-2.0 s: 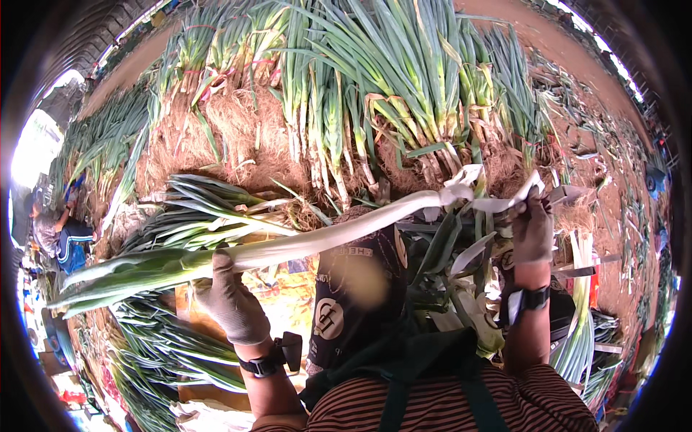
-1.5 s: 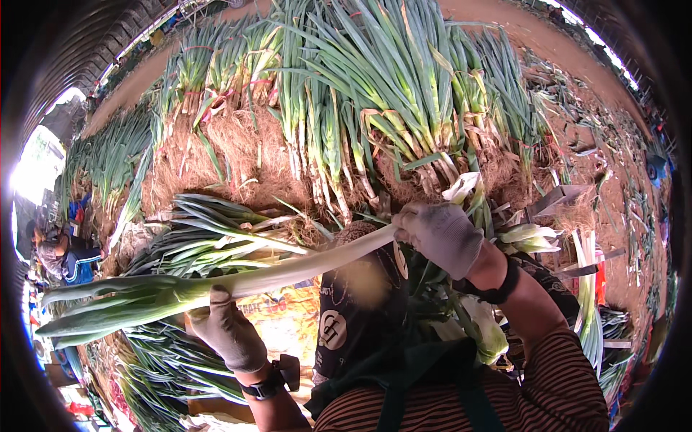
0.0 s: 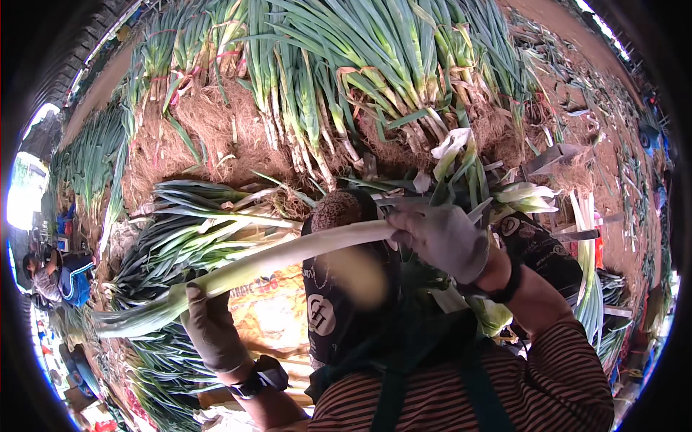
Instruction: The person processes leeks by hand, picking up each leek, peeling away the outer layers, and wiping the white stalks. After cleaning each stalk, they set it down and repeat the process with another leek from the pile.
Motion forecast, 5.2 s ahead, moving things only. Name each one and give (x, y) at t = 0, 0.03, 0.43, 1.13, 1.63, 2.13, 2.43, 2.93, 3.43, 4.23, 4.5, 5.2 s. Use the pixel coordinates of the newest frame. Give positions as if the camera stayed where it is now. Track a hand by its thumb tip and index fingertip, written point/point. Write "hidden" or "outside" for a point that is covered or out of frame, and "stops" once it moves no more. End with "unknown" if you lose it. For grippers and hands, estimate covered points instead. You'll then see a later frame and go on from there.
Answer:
long thick leek: (238, 272) (238, 271) (239, 269) (209, 278) (220, 257) (232, 269) (239, 273) (222, 263) (227, 258) (224, 274) (223, 278) (223, 297)
long green leek leaf: hidden hidden hidden hidden hidden (471, 81) (540, 113) (448, 148) stops
left hand: (184, 290)/(195, 273) (186, 290)/(198, 274) (189, 289)/(186, 272) (255, 272)/(228, 245) (206, 265)/(199, 238) (191, 259)/(198, 246) (168, 278)/(163, 263) (197, 271)/(186, 240) (223, 259)/(213, 233) (223, 283)/(204, 249) (208, 287)/(190, 255) (228, 318)/(186, 274)
right hand: (398, 236)/(394, 218) (399, 237)/(394, 218) (398, 232)/(401, 220) (378, 241)/(373, 183) (283, 280)/(278, 228) (485, 105)/(444, 131) (525, 144)/(532, 134) (400, 278)/(391, 256) (355, 239)/(353, 217) (382, 199)/(380, 200) (452, 170)/(455, 169) (349, 255)/(354, 242)

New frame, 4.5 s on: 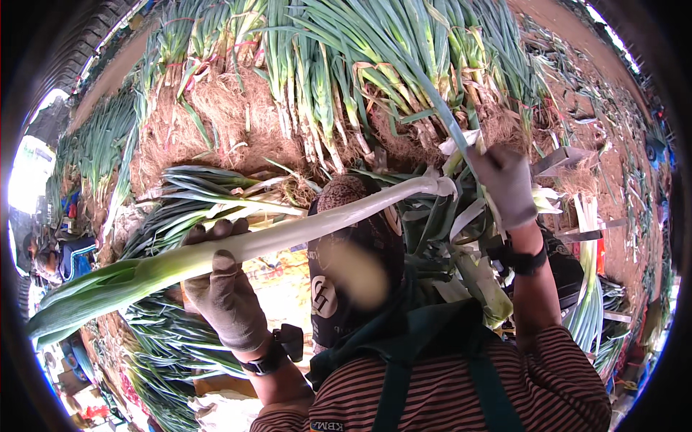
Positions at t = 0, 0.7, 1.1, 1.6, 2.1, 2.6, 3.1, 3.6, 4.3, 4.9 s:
long thick leek: (238, 248) (237, 268) (242, 262) (253, 256) (258, 256) (251, 257) (253, 265) (271, 320) (285, 323) (258, 280)
white strip of leek skin: hidden hidden hidden hidden hidden hidden hidden (389, 185) (470, 169) (470, 169)
left hand: (222, 256)/(205, 224) (241, 286)/(202, 240) (244, 275)/(210, 234) (263, 250)/(247, 235) (245, 272)/(223, 245) (235, 272)/(218, 248) (234, 278)/(215, 253) (257, 333)/(265, 336) (231, 358)/(238, 354) (230, 304)/(208, 279)
right hand: (466, 161)/(468, 160) (363, 236)/(369, 223) (356, 244)/(366, 229) (364, 222)/(371, 216) (491, 153)/(491, 160) (377, 230)/(376, 211) (379, 210)/(381, 204) (413, 203)/(409, 210) (414, 226)/(405, 196) (392, 206)/(395, 176)

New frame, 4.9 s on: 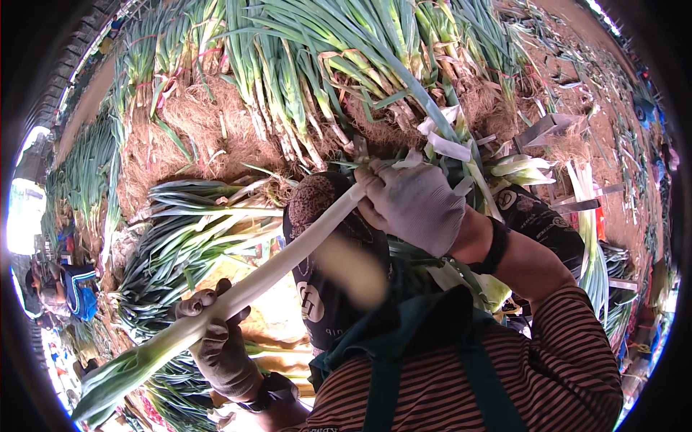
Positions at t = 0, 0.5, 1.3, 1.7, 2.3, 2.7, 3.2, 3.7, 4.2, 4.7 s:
long thick leek: (238, 297) (240, 304) (242, 291) (243, 287) (247, 278) (245, 273) (236, 293) (203, 188) (221, 190) (221, 190)
leafy leek with roots: hidden hidden hidden hidden hidden hidden (354, 63) (354, 63) (354, 63) (333, 53)
long green leek leaf: (438, 117) (438, 117) (438, 117) (438, 117) (438, 117) (438, 117) (438, 117) (425, 94) (382, 214) (382, 214)
left hand: (214, 324)/(193, 301) (223, 323)/(203, 321) (233, 316)/(204, 297) (235, 318)/(205, 299) (234, 310)/(204, 292) (232, 293)/(214, 293) (211, 280)/(196, 293) (197, 185)/(196, 172) (223, 203)/(226, 200) (240, 168)/(244, 161)
right hand: (367, 199)/(367, 168) (374, 199)/(373, 177) (382, 222)/(376, 202) (375, 233)/(376, 214) (375, 238)/(377, 219) (376, 234)/(382, 222) (385, 227)/(383, 226) (449, 167)/(466, 147) (396, 149)/(399, 134) (373, 99)/(367, 98)

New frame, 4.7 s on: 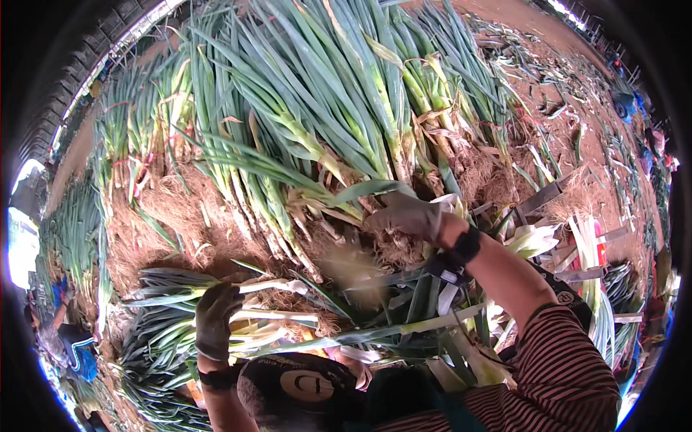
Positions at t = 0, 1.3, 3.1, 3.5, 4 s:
leafy leek with roots: (314, 146) (280, 298) (284, 276) (299, 274) (297, 256)
left hand: (229, 296)/(231, 284) (401, 354)/(402, 354) (265, 314)/(275, 297) (309, 332)/(310, 310) (395, 353)/(396, 354)
right hand: (366, 222)/(358, 211) (459, 365)/(434, 331) (483, 305)/(503, 265) (417, 355)/(422, 334) (433, 369)/(422, 333)

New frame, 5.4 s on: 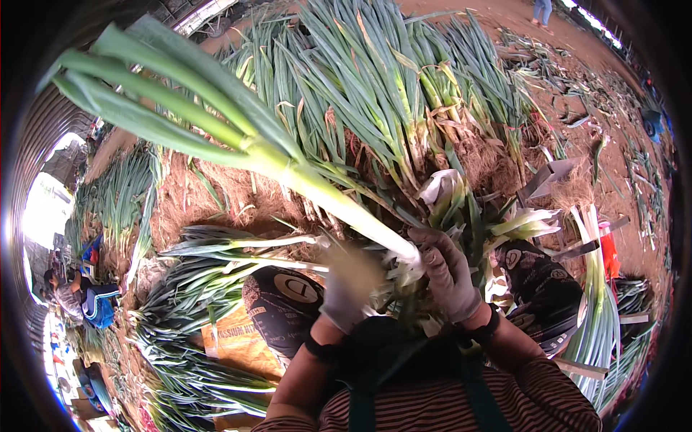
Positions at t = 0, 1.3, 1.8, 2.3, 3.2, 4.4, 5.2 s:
leafy leek with roots: (303, 180) (290, 209) (286, 238) (298, 246) (250, 262) (248, 245) (248, 245)
slender leek: (351, 184) (351, 184) (351, 184) (351, 184) (351, 184) (351, 184) (334, 184)
bunch of outer leek leaves: hidden hidden hidden (388, 313) (513, 299) hidden hidden
left hand: (384, 270)/(382, 266) (340, 243)/(349, 250) (249, 222)/(274, 203) (226, 221)/(242, 231) (194, 266)/(208, 265) (247, 424)/(254, 421) (284, 195)/(294, 198)
right hand: (429, 257)/(415, 234) (409, 266)/(415, 241) (402, 274)/(413, 240) (319, 289)/(327, 302) (558, 290)/(561, 276) (407, 262)/(400, 251) (352, 198)/(356, 197)

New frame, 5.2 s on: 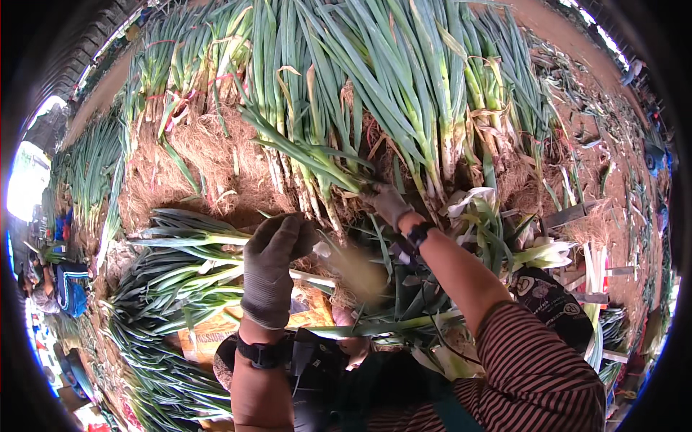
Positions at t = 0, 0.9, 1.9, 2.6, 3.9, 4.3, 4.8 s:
slender leek: (341, 176) (320, 226) (297, 223) (325, 227) (282, 220) (253, 223) (249, 335)
left hand: (294, 219)/(306, 218) (335, 238)/(369, 223) (292, 255)/(345, 205) (312, 228)/(351, 214) (296, 227)/(313, 204) (245, 231)/(260, 211) (233, 358)/(244, 339)
right hand: (363, 198)/(366, 195) (405, 267)/(401, 267) (353, 270)/(359, 244) (391, 318)/(412, 310) (462, 268)/(459, 267) (504, 275)/(517, 247) (425, 305)/(431, 281)

